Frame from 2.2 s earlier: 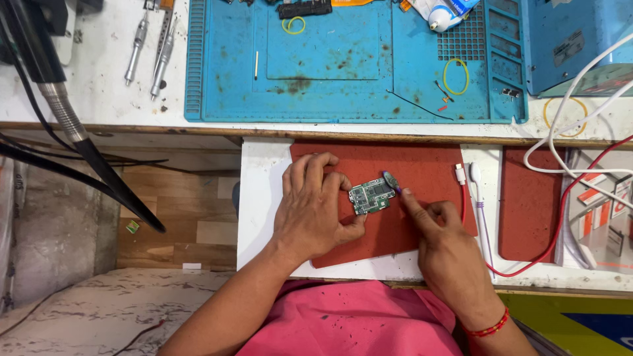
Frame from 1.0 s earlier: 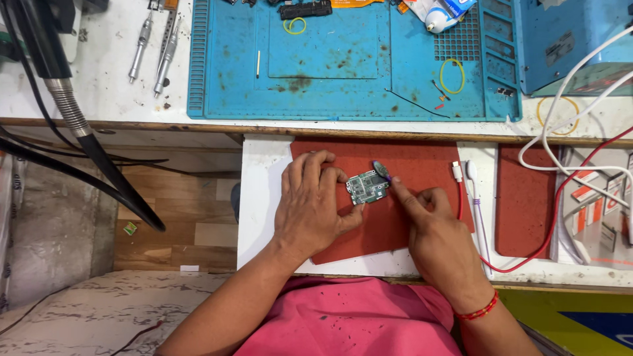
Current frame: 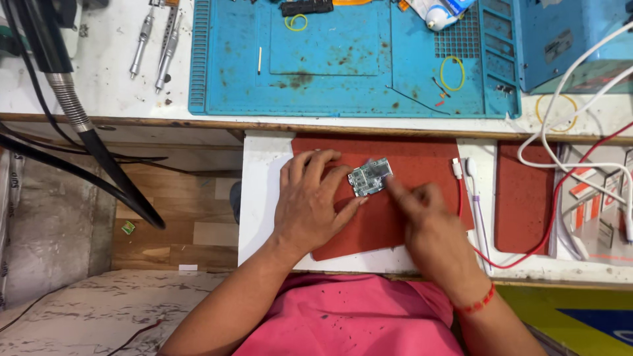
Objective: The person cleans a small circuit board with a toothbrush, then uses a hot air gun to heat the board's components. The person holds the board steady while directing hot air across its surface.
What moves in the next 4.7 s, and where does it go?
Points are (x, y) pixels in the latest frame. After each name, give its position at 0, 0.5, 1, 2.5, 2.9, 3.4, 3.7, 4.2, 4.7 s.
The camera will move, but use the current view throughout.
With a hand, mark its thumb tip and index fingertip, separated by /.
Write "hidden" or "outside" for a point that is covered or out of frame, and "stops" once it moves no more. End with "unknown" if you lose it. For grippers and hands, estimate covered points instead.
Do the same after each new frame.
purple toothbrush with dirty gray head: (376, 169) (371, 180) (364, 185) (365, 184) (365, 178) (360, 184) (381, 174) (384, 163) (383, 187)
right hand: (415, 216)/(391, 178) (412, 219)/(382, 184) (409, 229)/(378, 194) (407, 225)/(380, 189) (407, 222)/(380, 186) (404, 234)/(372, 193) (420, 215)/(397, 183) (417, 204)/(401, 170) (426, 237)/(398, 191)

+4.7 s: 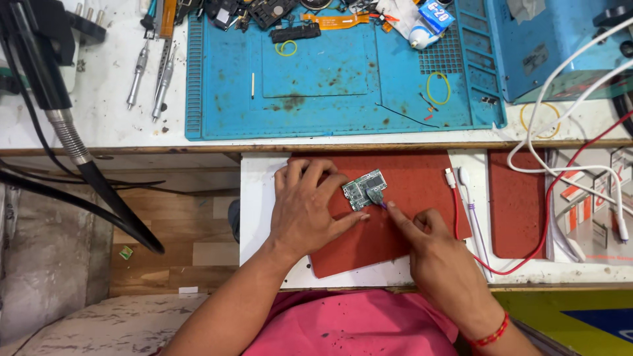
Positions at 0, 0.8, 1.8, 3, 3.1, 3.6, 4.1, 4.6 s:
purple toothbrush with dirty gray head: (377, 198) (354, 204) (358, 201) (371, 191) (373, 189) (361, 190) (369, 188) (369, 196)
right hand: (421, 245)/(392, 202) (402, 247)/(366, 209) (403, 240)/(374, 210) (409, 231)/(384, 197) (408, 228)/(387, 191) (396, 236)/(375, 196) (407, 231)/(382, 192) (415, 226)/(382, 198)

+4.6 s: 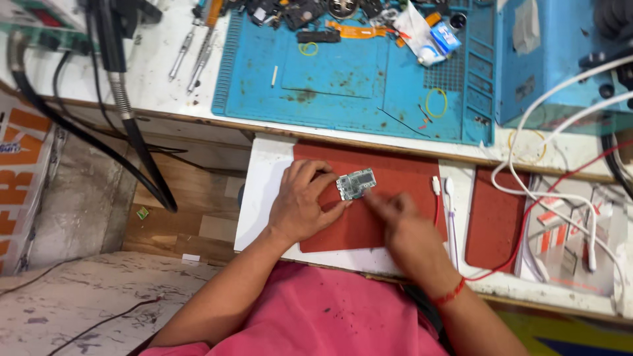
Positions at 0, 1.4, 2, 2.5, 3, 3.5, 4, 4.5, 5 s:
purple toothbrush with dirty gray head: (356, 188) (365, 185) (351, 188) (357, 193) (352, 185) (354, 189) (359, 182) (372, 170) (369, 179)
right hand: (392, 221)/(367, 191) (405, 214)/(378, 187) (387, 230)/(361, 193) (392, 241)/(368, 201) (383, 232)/(364, 194) (389, 234)/(368, 196) (390, 221)/(370, 185) (398, 211)/(383, 177) (396, 222)/(382, 187)

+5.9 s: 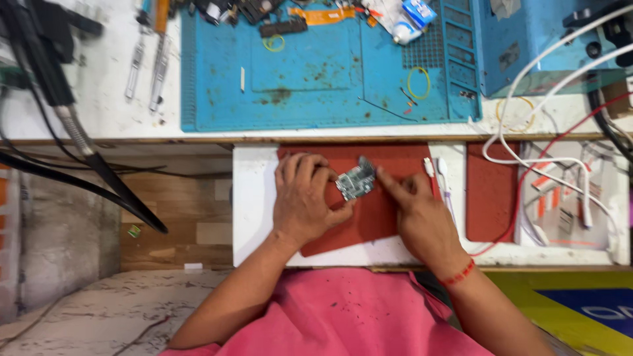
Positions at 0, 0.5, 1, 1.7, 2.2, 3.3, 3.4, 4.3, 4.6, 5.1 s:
small green circuit board: (355, 182) (356, 182) (358, 182) (358, 178) (356, 178) (370, 177) (359, 184) (358, 184) (358, 180) (362, 183)
purple toothbrush with dirty gray head: (367, 165) (367, 166) (369, 167) (362, 185) (362, 173) (372, 177) (371, 169) (370, 168) (355, 186) (354, 191)
left hand: (349, 203)/(332, 180) (349, 202)/(333, 181) (351, 203)/(334, 181) (353, 200)/(335, 173) (348, 201)/(335, 174) (362, 228)/(348, 185) (360, 221)/(349, 175) (355, 203)/(344, 175) stops
right hand: (405, 202)/(380, 169) (407, 203)/(382, 173) (405, 204)/(381, 172) (407, 220)/(376, 189) (400, 203)/(378, 176) (409, 216)/(381, 180) (405, 207)/(384, 174) (405, 206)/(383, 172) (399, 227)/(368, 194) (397, 229)/(367, 198)

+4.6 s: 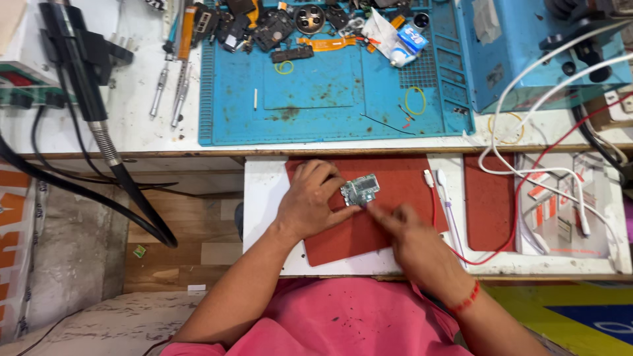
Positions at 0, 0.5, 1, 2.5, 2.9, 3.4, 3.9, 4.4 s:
purple toothbrush with dirty gray head: (357, 196) (356, 201) (354, 205) (364, 200) (367, 201) (363, 200) (369, 190) (381, 181)
right hand: (400, 235)/(370, 203) (398, 236)/(369, 207) (394, 243)/(367, 210) (412, 236)/(380, 204) (412, 242)/(384, 210) (401, 236)/(375, 205) (403, 225)/(379, 195) (412, 221)/(392, 185)

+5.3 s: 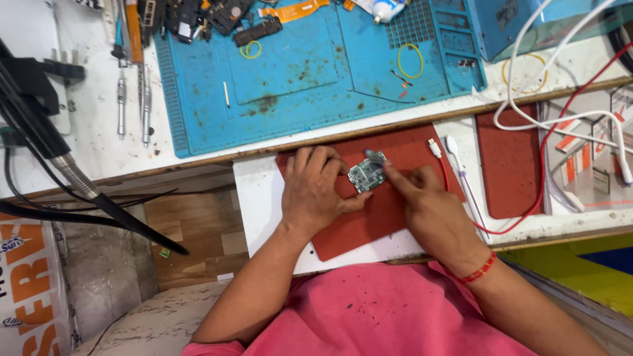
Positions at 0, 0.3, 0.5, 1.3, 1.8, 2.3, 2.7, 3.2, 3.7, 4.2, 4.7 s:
purple toothbrush with dirty gray head: (375, 159) (362, 180) (370, 173) (353, 182) (360, 176) (364, 176) (364, 173) (359, 170) (372, 158) (381, 159) (357, 170)
right hand: (415, 198)/(389, 165) (411, 216)/(378, 187) (423, 208)/(387, 178) (405, 213)/(367, 179) (413, 209)/(376, 182) (408, 206)/(378, 180) (408, 205)/(377, 177) (402, 209)/(372, 177) (412, 194)/(385, 166) (425, 196)/(396, 165) (407, 207)/(374, 176)

